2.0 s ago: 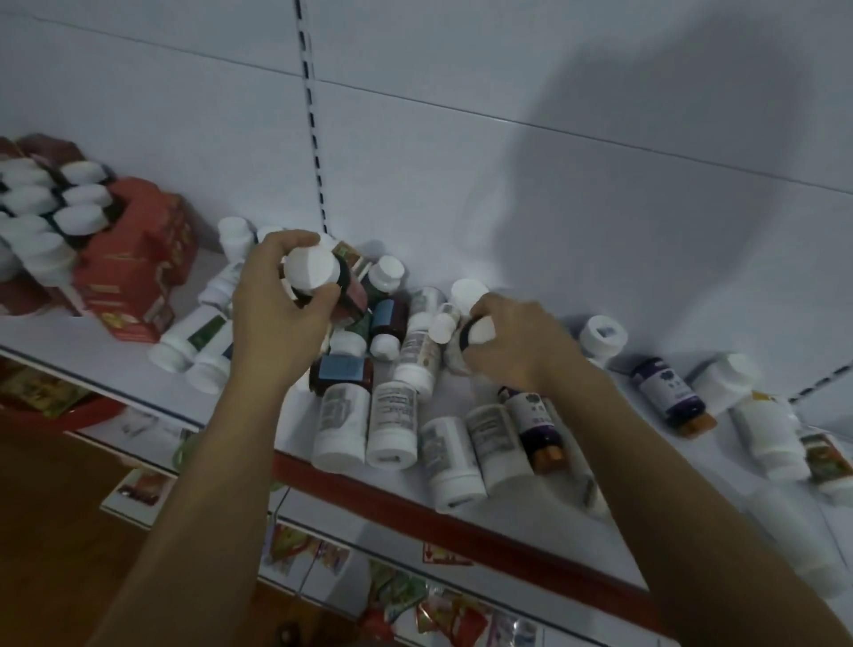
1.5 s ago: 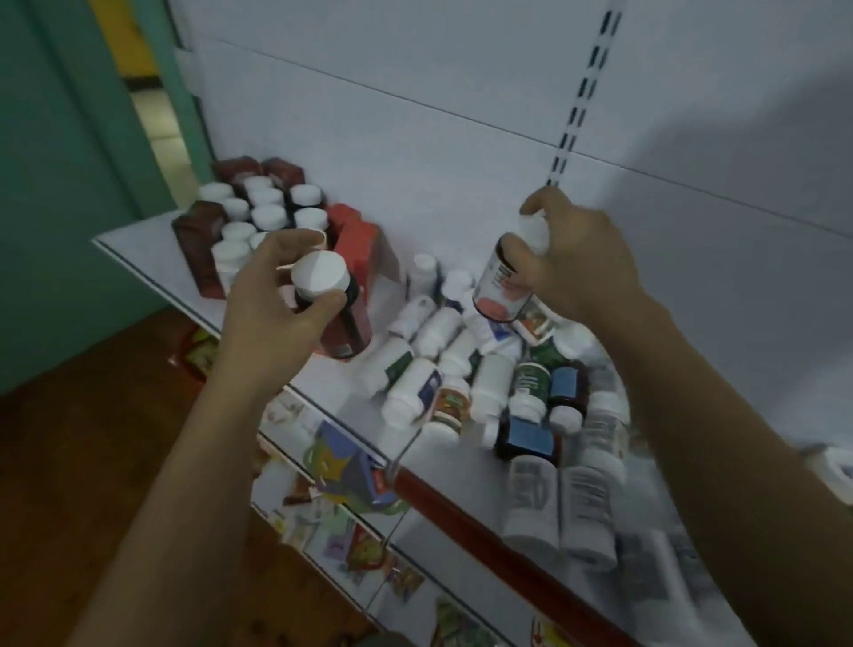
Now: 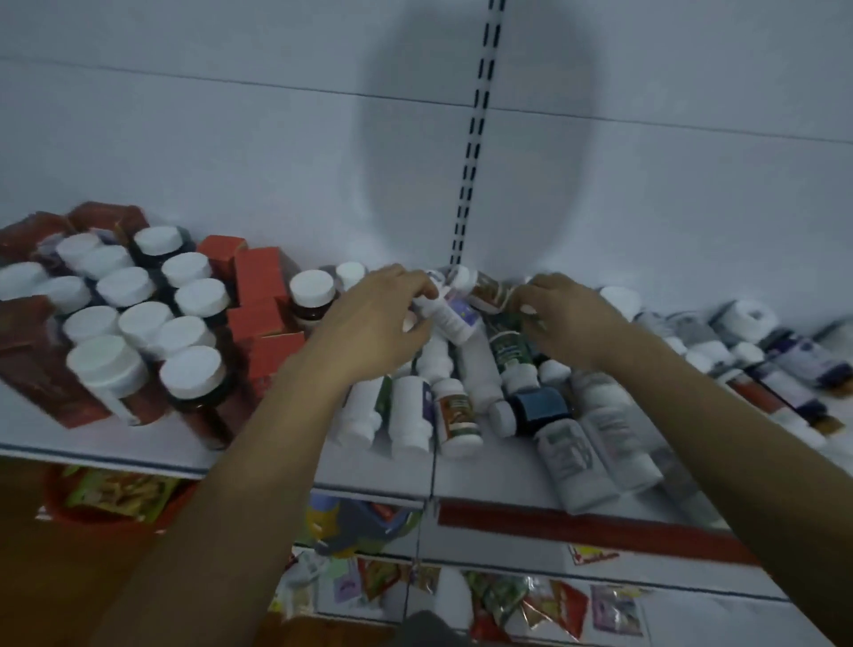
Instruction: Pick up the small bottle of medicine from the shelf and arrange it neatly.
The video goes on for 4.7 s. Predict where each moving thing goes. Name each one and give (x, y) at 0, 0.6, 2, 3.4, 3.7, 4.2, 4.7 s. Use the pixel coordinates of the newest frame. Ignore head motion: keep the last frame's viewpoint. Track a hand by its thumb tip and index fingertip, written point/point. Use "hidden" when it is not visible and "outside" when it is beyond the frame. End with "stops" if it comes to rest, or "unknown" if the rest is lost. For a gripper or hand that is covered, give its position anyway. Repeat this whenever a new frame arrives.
white jar with printed label: (609, 376) (609, 376) (656, 316) (624, 338) (608, 331) (568, 296) (378, 267)
white jar with QR sticker cap: (744, 321) (744, 321) (744, 321) (744, 321) (744, 321) (672, 265) (471, 244)
small white bottle with blue label: (448, 313) (442, 301) (455, 290) stops
left hand: (426, 320)/(434, 292) (450, 323)/(431, 280) (692, 324)/(688, 293) (665, 336)/(649, 308) (631, 314)/(624, 300) (568, 257)/(574, 276) (394, 238)/(388, 240)
right hand: (525, 320)/(519, 311) (469, 404)/(473, 336) (677, 365)/(712, 300) (680, 371)/(644, 332) (664, 371)/(626, 340) (686, 289)/(697, 249) (469, 247)/(475, 229)

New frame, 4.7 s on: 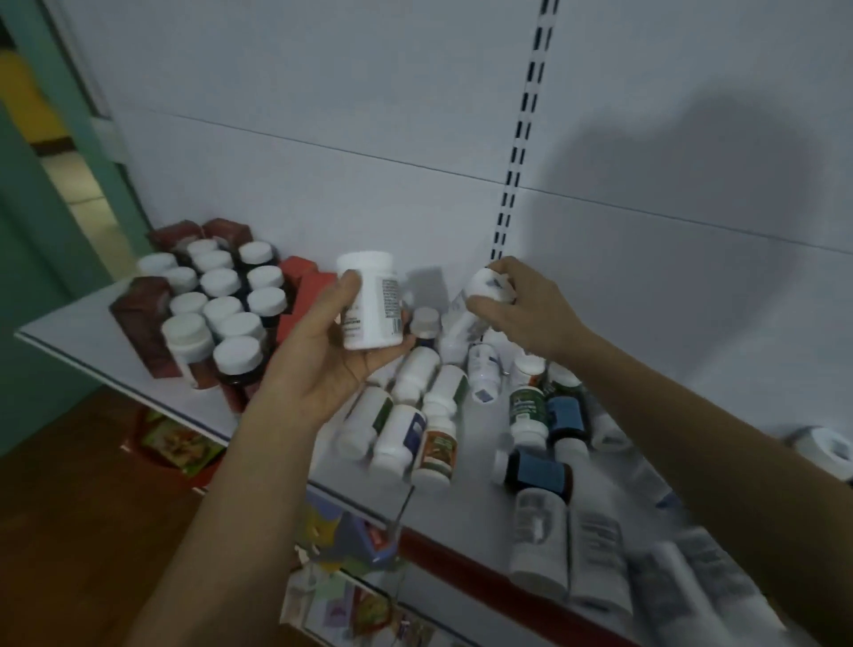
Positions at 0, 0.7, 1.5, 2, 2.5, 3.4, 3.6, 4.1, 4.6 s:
white jar with printed label: (369, 300) (291, 298) (321, 294) (371, 319) (380, 337) (394, 366) stops
white jar with QR sticker cap: (480, 299) (380, 300) (383, 312) stops
white jar with QR sticker cap: (749, 464) (749, 464) (749, 464) (749, 464) (749, 464) (749, 464) (749, 464) (749, 464) (770, 475)
small white bottle with purple print: (382, 363) (382, 363) (374, 379) (421, 335) (491, 323) (760, 369) outside outside outside
small white bottle with blue-purple label: hidden hidden hidden hidden hidden (647, 385) (741, 401) (706, 447) (678, 485)
left hand: (371, 278)/(389, 281) (267, 285)/(261, 252) (313, 297)/(299, 260) (366, 338)/(371, 298) (396, 368)/(433, 354) (666, 377)/(654, 355) (768, 396)/(748, 372) (754, 472)/(775, 444) (791, 500)/(805, 464)
right hand: (471, 300)/(483, 286) (388, 320)/(370, 285) (382, 386)/(351, 363) (426, 341)/(428, 321) (507, 313)/(516, 306) (795, 329)/(792, 349) outside outside outside

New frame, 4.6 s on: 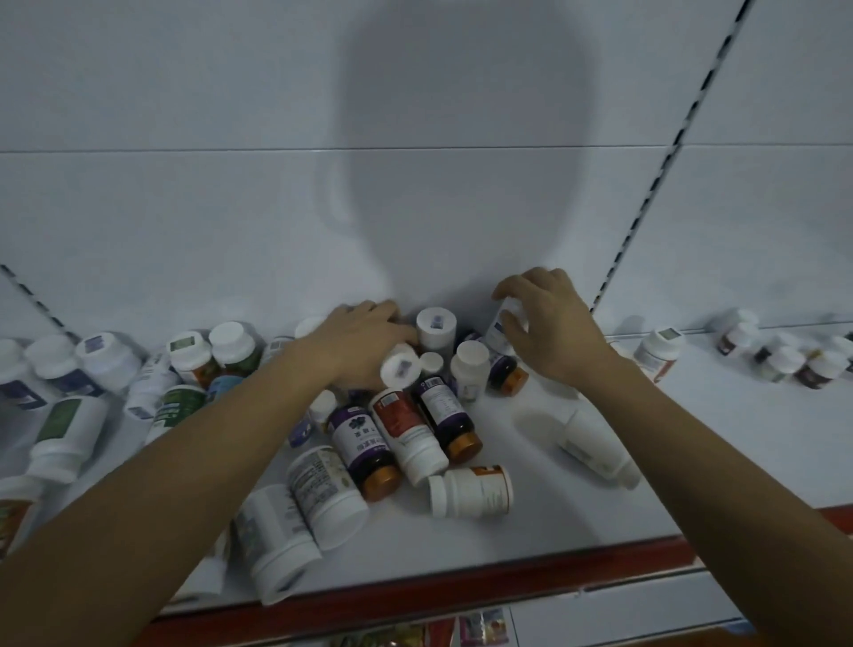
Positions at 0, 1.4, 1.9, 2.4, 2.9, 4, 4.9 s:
white jar with QR sticker cap: (436, 331) (7, 326) outside outside outside stops
white jar with QR sticker cap: (399, 367) outside outside outside outside outside outside
white bottle with orange label: (11, 520) (11, 520) (11, 520) (11, 520) (11, 520) hidden (42, 503)
left hand: (402, 384)/(415, 346) outside outside outside outside outside outside
right hand: (510, 314)/(499, 297) outside outside outside outside outside (55, 502)/(3, 470)

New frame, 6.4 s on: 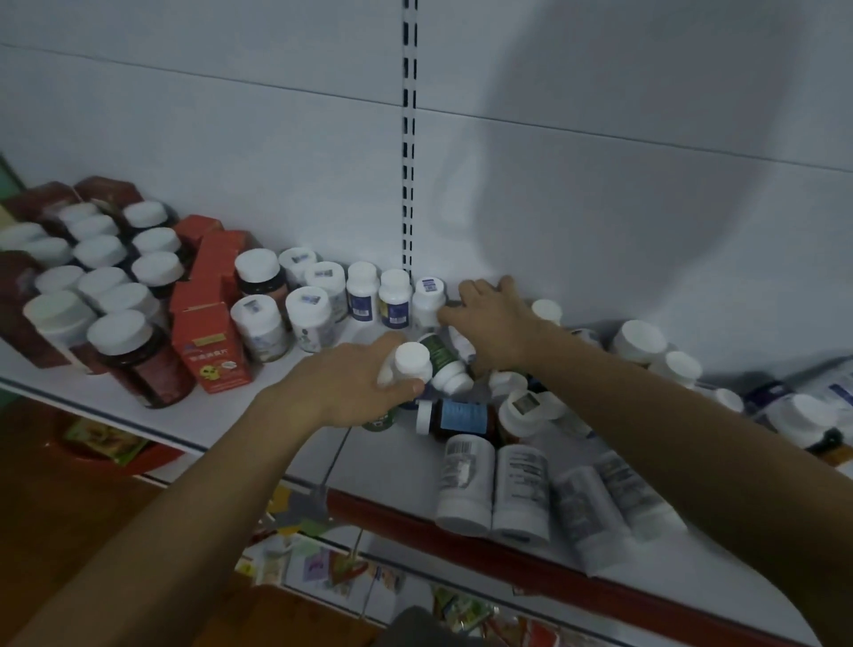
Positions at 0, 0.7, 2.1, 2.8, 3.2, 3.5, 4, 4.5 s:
white bottle with green label: (397, 380) (470, 406) stops
brown bottle with blue label: (454, 419) (454, 419) (448, 397) (523, 381) stops
brown bottle with blue label: (540, 378) (540, 378) (510, 384) (574, 378) stops
small white bottle with blue label: (361, 291) (361, 291) (361, 291) (361, 291) (361, 291) (360, 296) (359, 304) (357, 312)
left hand: (421, 382)/(411, 338) (451, 374)/(474, 352) (443, 402)/(459, 374) (454, 377)/(456, 329) (430, 313)/(422, 283) (395, 313)/(402, 264) (367, 303)/(405, 271) (388, 306)/(408, 281)
right hand: (472, 370)/(453, 320) (523, 314)/(505, 297) (519, 389)/(486, 374) (551, 322)/(540, 309) (570, 334)/(561, 323) (513, 318)/(502, 306) (445, 301)/(432, 270) (433, 297)/(430, 276)

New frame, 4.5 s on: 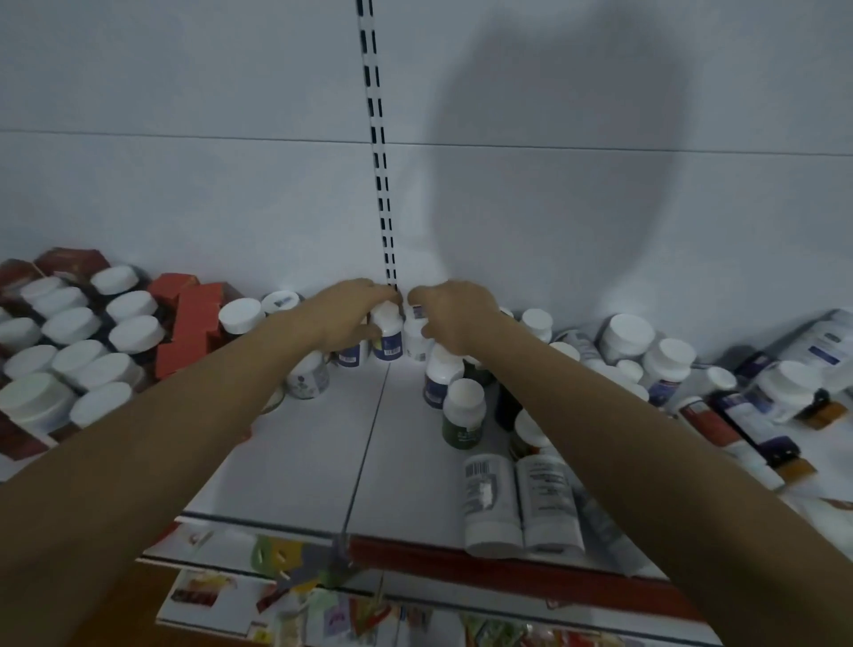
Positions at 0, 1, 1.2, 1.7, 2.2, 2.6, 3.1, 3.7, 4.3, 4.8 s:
tall white bottle with barcode: (490, 504) (490, 504) (490, 504) (491, 503) (365, 416) (314, 402) (282, 396) stops
tall white bottle with text label: (549, 504) (549, 504) (549, 504) (548, 508) (522, 453) (378, 336) (351, 324) stops
tall white bottle with text label: (616, 517) (616, 517) (616, 517) (616, 517) (616, 517) (616, 517) (616, 517) (616, 517) (601, 503) (448, 450)
tall white bottle with text label: (658, 483) (658, 483) (658, 483) (658, 483) (658, 483) (658, 483) (658, 483) (658, 483) (649, 474) (673, 441)
small white bottle with blue label: (386, 331) (462, 349) stops
small white bottle with blue label: (350, 347) (442, 399) (442, 397) stops
left hand: (381, 337)/(397, 309) (465, 342)/(459, 316) (495, 427)/(488, 404) (500, 565)/(504, 469) (365, 406)/(376, 403) (307, 383)/(305, 387) (298, 402)/(271, 382) (350, 457)/(330, 424) (659, 551)/(613, 487) (421, 450)/(442, 430)
right hand: (424, 321)/(418, 301) (512, 312)/(499, 297) (539, 379)/(535, 370) (531, 563)/(521, 466) (502, 507)/(496, 408) (368, 350)/(363, 309) (357, 321)/(349, 291) (478, 330)/(465, 311) (666, 490)/(676, 464) (665, 464)/(694, 405)

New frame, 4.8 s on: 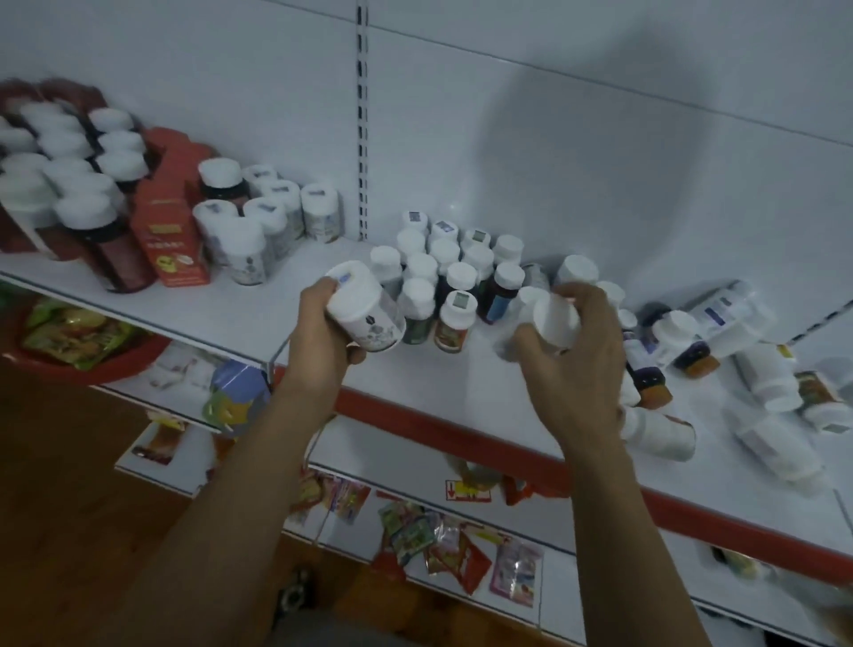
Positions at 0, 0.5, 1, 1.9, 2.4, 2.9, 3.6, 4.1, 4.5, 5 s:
tall white bottle with text label: (364, 307) (238, 271) (285, 278) (267, 253) stops
tall white bottle with text label: (540, 324) (311, 204) (299, 227) stops
white jar with plain cap: (576, 272) (576, 272) (576, 272) (576, 272) (576, 272) (613, 262) (635, 230) (650, 253) (634, 248) (656, 242)
white jar with grey label: (532, 276) (532, 276) (532, 276) (532, 276) (532, 276) (541, 281) (532, 282) (544, 294) (545, 288) (548, 239)
left hand: (333, 284)/(358, 282) (251, 267)/(233, 240) (293, 295)/(265, 255) (359, 285)/(359, 270) (542, 268)/(533, 254) (530, 295)/(558, 251) (533, 257)/(566, 269) (537, 296)/(570, 284) (539, 264)/(577, 275) (553, 256)/(571, 234)
right hand: (520, 329)/(556, 291) (295, 198)/(315, 164) (306, 216)/(307, 190) (505, 273)/(502, 255) (621, 273)/(621, 263) (613, 256)/(638, 251) (641, 224)/(673, 218) (652, 244)/(685, 240) (636, 240)/(669, 234) (656, 232)/(693, 226)

